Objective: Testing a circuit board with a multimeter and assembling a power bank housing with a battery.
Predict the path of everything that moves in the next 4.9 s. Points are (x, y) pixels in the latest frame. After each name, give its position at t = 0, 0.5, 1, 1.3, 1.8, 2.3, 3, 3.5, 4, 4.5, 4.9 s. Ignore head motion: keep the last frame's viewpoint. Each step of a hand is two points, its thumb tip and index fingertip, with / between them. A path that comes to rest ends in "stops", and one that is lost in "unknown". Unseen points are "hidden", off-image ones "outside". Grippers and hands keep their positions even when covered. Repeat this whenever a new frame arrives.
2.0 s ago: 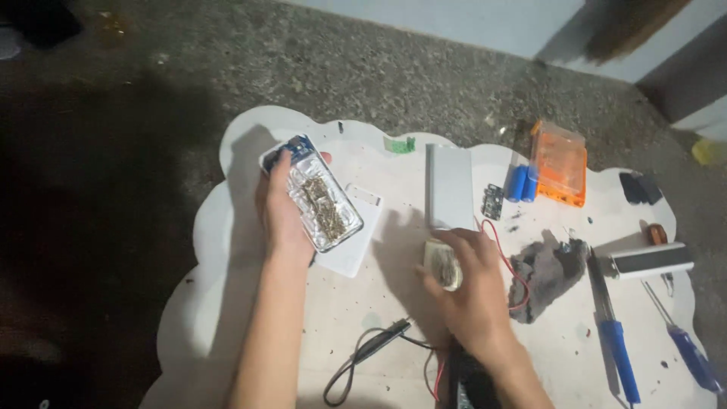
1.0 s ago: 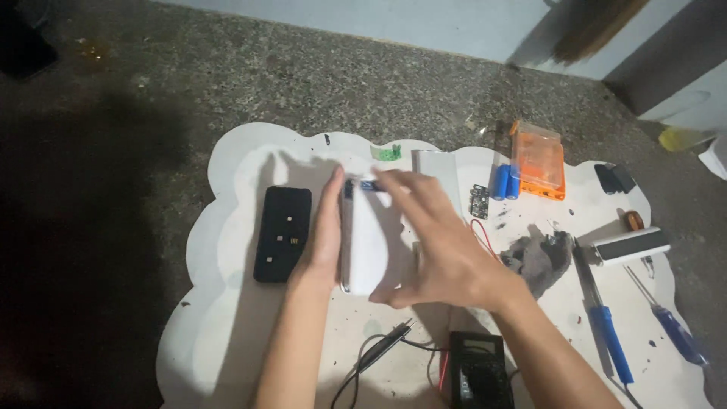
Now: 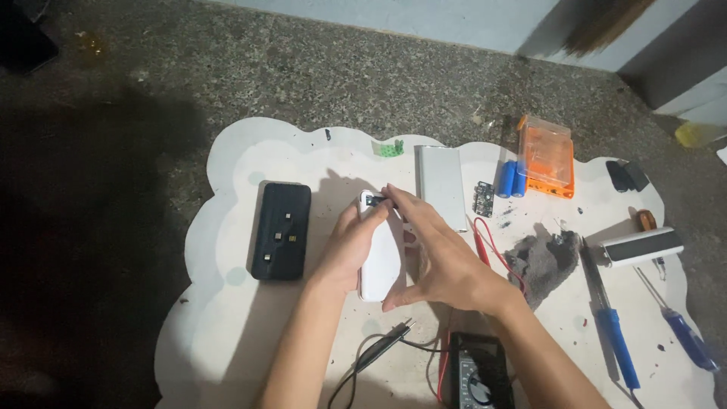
white power bank housing with battery and circuit board: (378, 243) (398, 229) (422, 227) (430, 230) (428, 232) (427, 253) (431, 260) (427, 235) (447, 234) (447, 238) (441, 241)
white power bank cover: (382, 247) (397, 231) (423, 230) (431, 233) (429, 234) (429, 254) (435, 257) (429, 230) (447, 229) (447, 233) (441, 238)
left hand: (388, 202)/(391, 203) (409, 185)/(417, 190) (430, 229)/(431, 221) (435, 232)/(425, 200) (430, 241)/(417, 212) (437, 245)/(436, 200) (438, 260)/(419, 219) (428, 232)/(409, 217) (446, 238)/(441, 225) (439, 251)/(443, 226) (437, 248)/(433, 238)
right hand: (383, 310)/(390, 189) (394, 256)/(392, 255) (421, 245)/(414, 239) (440, 249)/(428, 238) (427, 267)/(430, 240) (447, 271)/(412, 252) (447, 273)/(409, 259) (474, 235)/(437, 225) (461, 242)/(460, 228) (462, 247)/(464, 231) (458, 245)/(454, 234)

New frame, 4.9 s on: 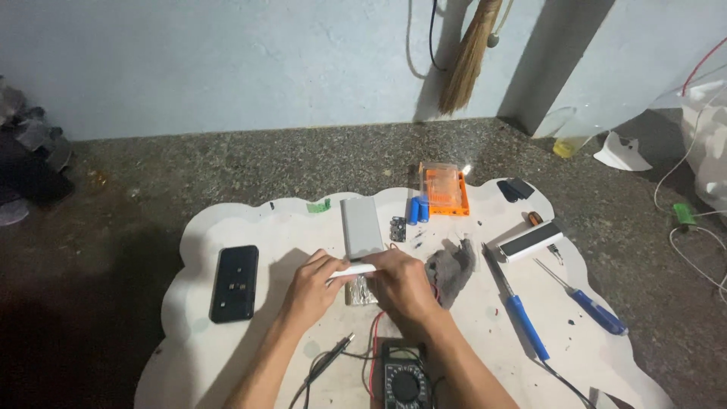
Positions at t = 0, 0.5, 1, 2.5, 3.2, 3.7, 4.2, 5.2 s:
white power bank housing with battery and circuit board: (353, 270) (357, 276) (357, 278) (359, 278) (359, 275) (356, 278) (352, 277) (323, 269)
white power bank cover: (353, 268) (357, 274) (357, 276) (358, 276) (358, 273) (356, 276) (352, 275) (323, 268)
blue-handled soldering iron: (513, 299) (513, 299) (513, 299) (513, 299) (513, 299) (513, 299) (513, 299) (484, 268)
left hand: (353, 277)/(347, 270) (350, 290)/(349, 263) (354, 289)/(345, 265) (358, 286)/(347, 265) (355, 283)/(350, 269) (348, 286)/(344, 269) (334, 292)/(332, 266) (321, 289)/(312, 264)
right hand: (366, 271)/(362, 263) (369, 286)/(365, 273) (368, 287)/(368, 269) (371, 284)/(369, 270) (366, 282)/(369, 271) (356, 293)/(368, 270) (394, 245)/(395, 250) (479, 259)/(485, 270)

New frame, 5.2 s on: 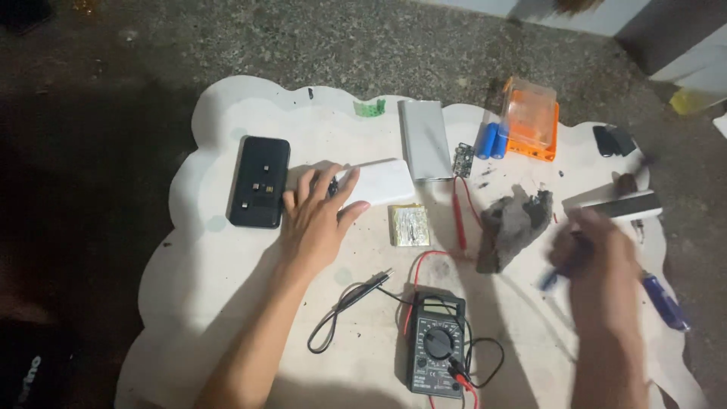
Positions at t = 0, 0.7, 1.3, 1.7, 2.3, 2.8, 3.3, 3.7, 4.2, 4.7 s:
white power bank housing with battery and circuit board: (370, 185) (376, 182) (377, 183) (374, 184) (365, 178) (367, 177) (362, 187) (356, 184) (370, 171) (371, 179)
white power bank cover: (370, 184) (376, 181) (377, 182) (374, 183) (365, 177) (366, 176) (361, 185) (356, 182) (369, 170) (371, 177)
blue-handled soldering iron: (591, 233) (592, 250) (583, 288) stops
blue-handled screwdriver: (651, 284) (651, 284) (571, 233) (482, 175) (440, 159) (433, 133) (405, 141) (391, 148) (477, 144) (526, 298)
left hand: (364, 208)/(357, 176) (368, 205)/(361, 173) (368, 205)/(363, 173) (369, 203)/(359, 171) (366, 202)/(353, 168) (362, 206)/(353, 167) (368, 204)/(354, 166) (367, 205)/(352, 170) (364, 199)/(354, 168) (349, 191)/(350, 180)
right hand: (585, 220)/(587, 235) (578, 243)/(578, 249) (688, 280)/(681, 290) (485, 107)/(484, 163) (432, 118)/(421, 171) (435, 86)/(426, 142) (404, 97)/(400, 143) (398, 103)/(396, 152) (491, 87)/(484, 138) (503, 281)/(533, 265)

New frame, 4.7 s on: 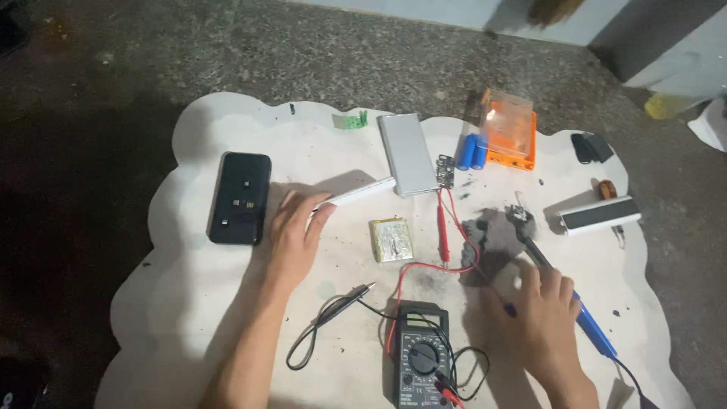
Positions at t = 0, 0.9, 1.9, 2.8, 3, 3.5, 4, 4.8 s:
white power bank housing with battery and circuit board: (350, 195) (375, 226) (375, 214) (392, 264) (381, 265) (354, 239) (360, 229) (364, 243)
white power bank cover: (350, 193) (375, 222) hidden (395, 263) (383, 265) (354, 239) (361, 230) (365, 243)
left hand: (329, 208)/(329, 197) (367, 230)/(361, 215) (376, 237)/(371, 225) (392, 258)/(375, 209) (389, 253)/(362, 225) (367, 221)/(332, 213) (375, 218)/(368, 246) (330, 215)/(331, 203)
right hand: (488, 292)/(516, 275) (397, 232)/(395, 219) (394, 223)/(393, 207) (373, 230)/(362, 255) (369, 237)/(355, 247) (366, 245)/(359, 232) (367, 237)/(357, 226) (372, 258)/(362, 245)

